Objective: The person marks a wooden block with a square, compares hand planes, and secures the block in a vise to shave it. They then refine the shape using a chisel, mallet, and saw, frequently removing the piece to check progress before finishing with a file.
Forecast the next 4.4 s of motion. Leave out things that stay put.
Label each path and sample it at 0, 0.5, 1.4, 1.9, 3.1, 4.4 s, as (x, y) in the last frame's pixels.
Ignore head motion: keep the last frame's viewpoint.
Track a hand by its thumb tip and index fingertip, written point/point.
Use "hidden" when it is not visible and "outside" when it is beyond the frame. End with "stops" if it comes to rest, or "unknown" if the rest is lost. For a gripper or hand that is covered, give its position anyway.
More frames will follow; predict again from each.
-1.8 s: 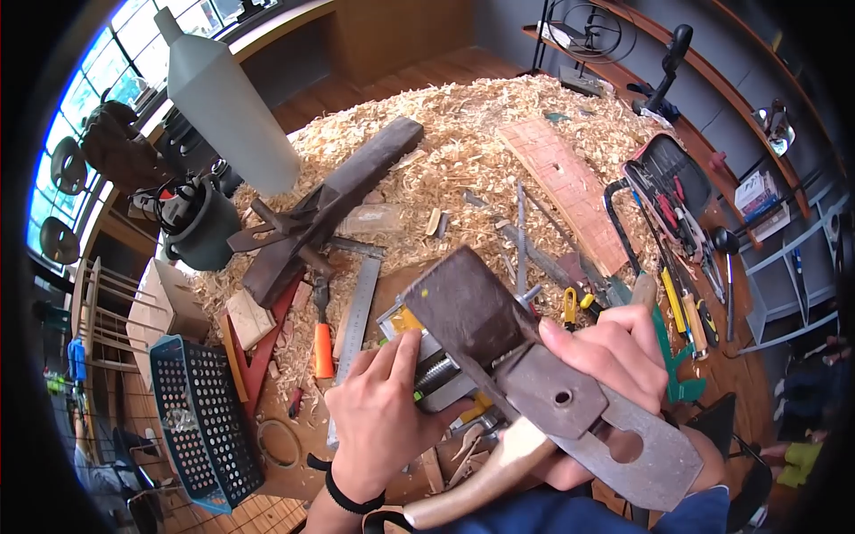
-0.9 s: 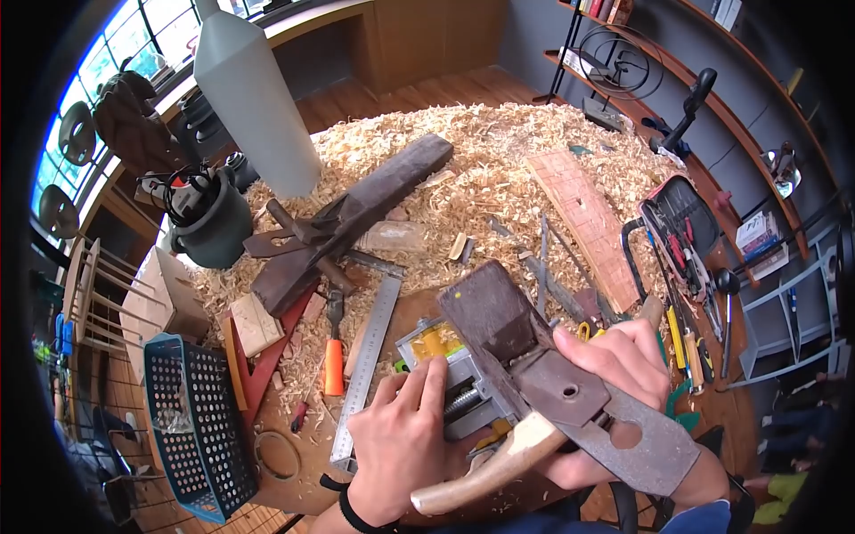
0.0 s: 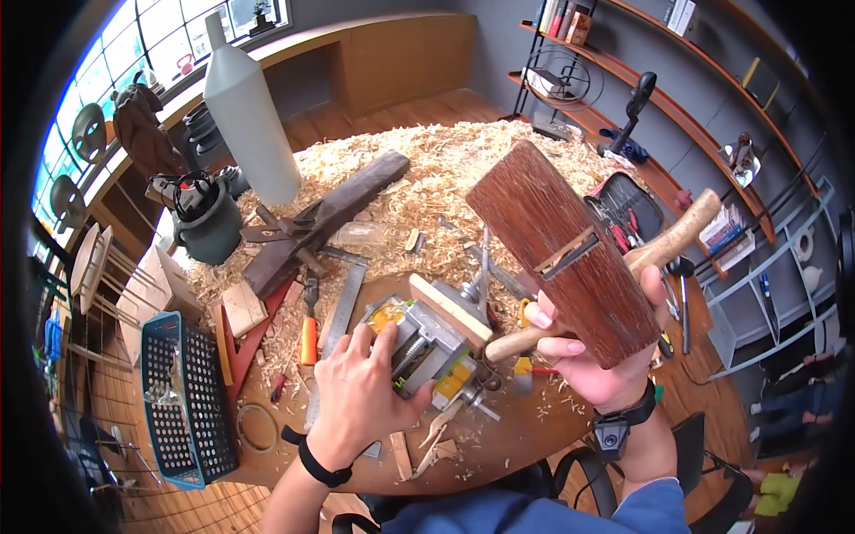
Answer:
short wooden hand plane: (564, 256) (559, 285) (569, 307) (577, 310) (577, 346) (467, 394)
gray and yellow metal vise: (427, 350) (466, 343) (466, 343) (466, 343) (458, 350) (480, 330)
small marked wooden block: (450, 308) (450, 308) (450, 308) (450, 308) (428, 304) (422, 324)
left hand: (424, 388)/(396, 331) (522, 379)/(524, 296) (559, 396)/(532, 280) (556, 393)/(524, 280) (431, 325)/(408, 331) (455, 395)/(438, 332)
right hand: (660, 264)/(567, 254) (650, 287)/(560, 283) (656, 308)/(571, 302) (663, 311)/(574, 305) (582, 400)/(615, 328) (486, 465)/(500, 384)

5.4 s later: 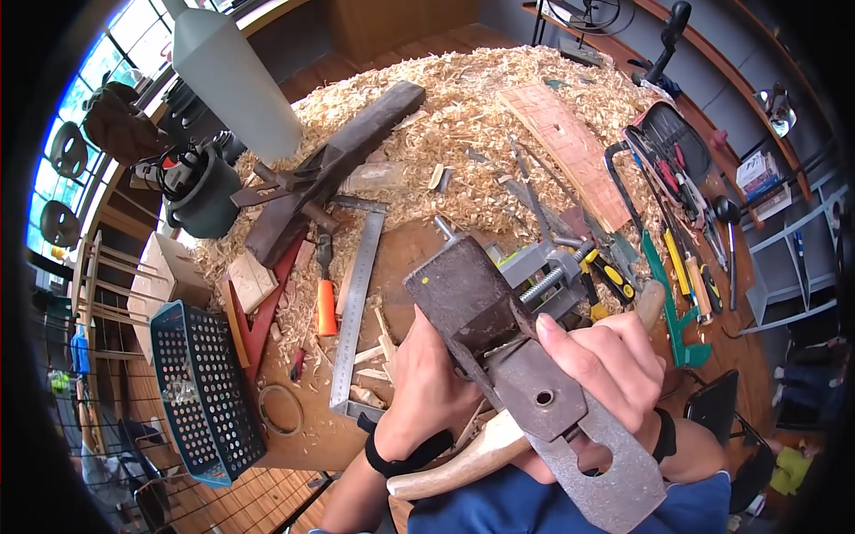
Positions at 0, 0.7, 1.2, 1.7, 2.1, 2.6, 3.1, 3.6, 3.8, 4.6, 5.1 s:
short wooden hand plane: (497, 340) (502, 334) (515, 349) (522, 351) (525, 360) (512, 349) (503, 331) (544, 367) (651, 343) (622, 326) (618, 333)
gray and yellow metal vise: (532, 280) (534, 279) (534, 277) (535, 275) (536, 280) (533, 282) (532, 275) (502, 275) (508, 304) (502, 317) (502, 317)
small marked wooden block: hidden hidden hidden hidden hidden hidden hidden (463, 291) (494, 319) (485, 324) (485, 324)
left hand: (495, 364)/(462, 297) (491, 365)/(443, 293) (491, 362)/(448, 292) (493, 362)/(454, 290) (496, 364)/(459, 286) (498, 368)/(469, 308) (501, 360)/(471, 302) (495, 359)/(446, 276) (501, 358)/(439, 275) (582, 455)/(588, 360) (587, 456)/(610, 381)
right hand: (533, 448)/(548, 323) (543, 405)/(548, 319) (556, 410)/(558, 332) (558, 440)/(566, 338) (574, 406)/(572, 345) (560, 413)/(563, 333) (559, 377)/(550, 317) (548, 451)/(585, 355) (688, 432)/(682, 338) (728, 339)/(625, 330) (724, 352)/(617, 347)

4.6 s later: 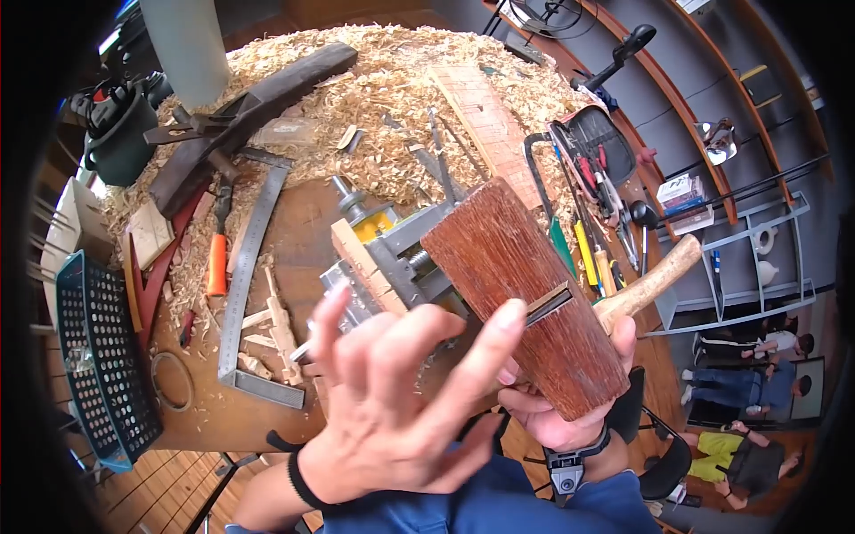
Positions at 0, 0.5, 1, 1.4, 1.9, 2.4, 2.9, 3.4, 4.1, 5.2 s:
short wooden hand plane: (528, 296) (524, 303) (477, 330) (420, 336) (417, 335) (379, 272) (392, 305) (400, 315) (410, 340) (446, 335)
gray and yellow metal vise: (398, 264) (398, 264) (398, 264) (421, 241) (419, 237) (424, 223) (414, 227) (412, 212) (419, 192) (367, 294)
small marked wooden block: (367, 267) (367, 267) (367, 267) (348, 237) (348, 240) hidden hidden hidden (354, 207) (370, 251)
left hand: (488, 432)/(491, 322) (494, 434)/(518, 345) (387, 365)/(296, 265) (392, 333)/(335, 218) (402, 332)/(375, 251) (388, 330)/(371, 263) (400, 335)/(380, 266) (401, 377)/(354, 235) (408, 404)/(373, 245) (382, 313)/(337, 264)
right hand: (645, 319)/(531, 299) (642, 330)/(522, 318) (480, 439)/(522, 308) (470, 399)/(472, 318) (472, 389)/(456, 315) (450, 340)/(438, 261) (461, 357)/(438, 287) (464, 381)/(450, 297) (477, 376)/(459, 312) (440, 446)/(468, 305)

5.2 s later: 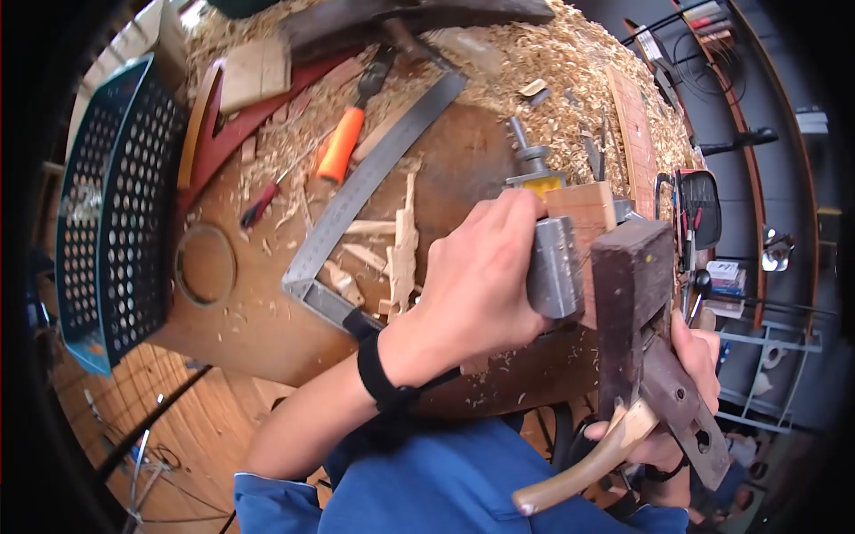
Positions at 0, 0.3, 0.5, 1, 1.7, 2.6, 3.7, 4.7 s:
short wooden hand plane: (639, 334) (640, 344) (638, 341) (654, 328) (632, 326) (636, 326) (612, 346) (715, 336)
gray and yellow metal vise: (558, 260) (561, 259) (557, 260) (558, 262) (582, 222) (597, 235) (584, 238) (600, 261)
small marked wooden block: (583, 220) (586, 221) (583, 216) (592, 255) (551, 208) (547, 198) (527, 211) (603, 267)
left hand: (551, 284)/(538, 215) (545, 287)/(536, 220) (552, 290)/(539, 219) (546, 288)/(536, 222) (535, 297)/(532, 218) (538, 296)/(547, 224) (556, 273)/(521, 215) (621, 368)/(654, 180)
right hand: (575, 437)/(673, 316) (576, 420)/(679, 312) (577, 420)/(677, 314) (659, 418)/(670, 310) (588, 417)/(672, 309) (642, 397)/(666, 322) (617, 373)/(654, 330) (745, 387)/(702, 323)

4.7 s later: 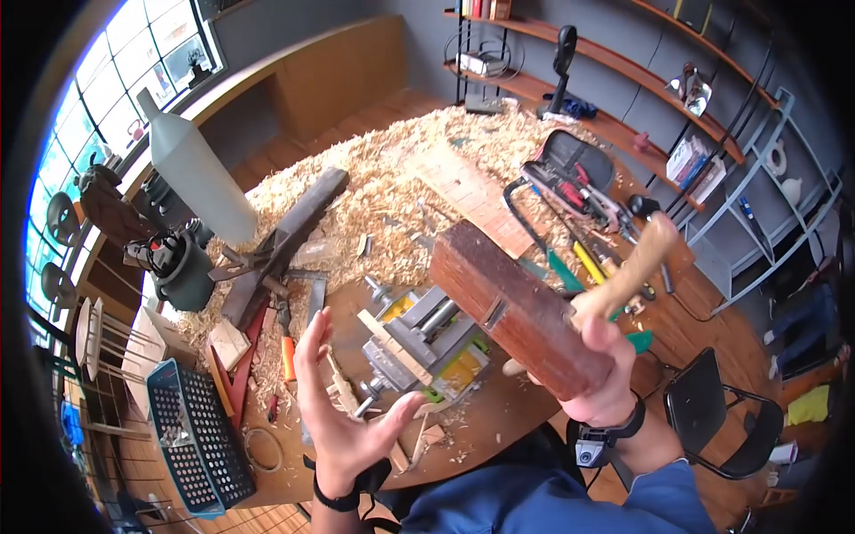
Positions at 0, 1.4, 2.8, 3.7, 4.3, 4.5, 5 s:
short wooden hand plane: (524, 310) (436, 374) (386, 375) (469, 201) (440, 180) stops
long dark wooden hand plane: (281, 247) (281, 247) (281, 247) (281, 247) (288, 239) (272, 234) (288, 86)
left hand: (423, 396)/(328, 315) (434, 423)/(479, 338) (397, 427)/(409, 358) (415, 439)/(406, 393) (253, 304)/(242, 296) (246, 302)/(233, 297) (228, 267)/(171, 260)
right hand: (600, 316)/(529, 301) (509, 456)/(536, 403) (524, 463)/(529, 440) (483, 278)/(495, 178) (460, 211)/(460, 166) (485, 198)/(481, 147) (276, 296)/(296, 102)

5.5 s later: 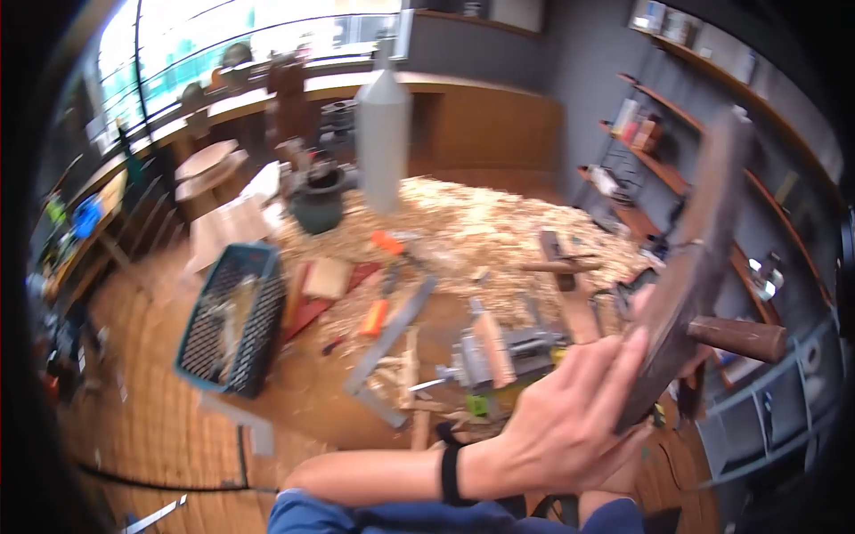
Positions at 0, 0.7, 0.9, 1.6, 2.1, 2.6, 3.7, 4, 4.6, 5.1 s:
long dark wooden hand plane: (688, 274) (610, 287) (583, 312) (578, 373) (549, 340) (540, 323) (487, 318) (481, 318) (476, 307) (476, 320)
left hand: (637, 422)/(636, 324) (499, 361)/(506, 339) (564, 355)/(595, 315) (576, 337)/(593, 327) (542, 324)/(566, 316) (442, 360)/(451, 351) (476, 394)/(470, 342) (472, 404)/(466, 357) (472, 413)/(464, 381) (471, 407)/(461, 369)
right hand: (699, 316)/(669, 288) (686, 332)/(588, 301) (674, 348)/(609, 361) (637, 354)/(593, 403) (636, 354)/(563, 390) (651, 369)/(540, 381) (499, 423)/(530, 348) (502, 422)/(532, 347) (496, 401)/(524, 330) (500, 416)/(529, 348)

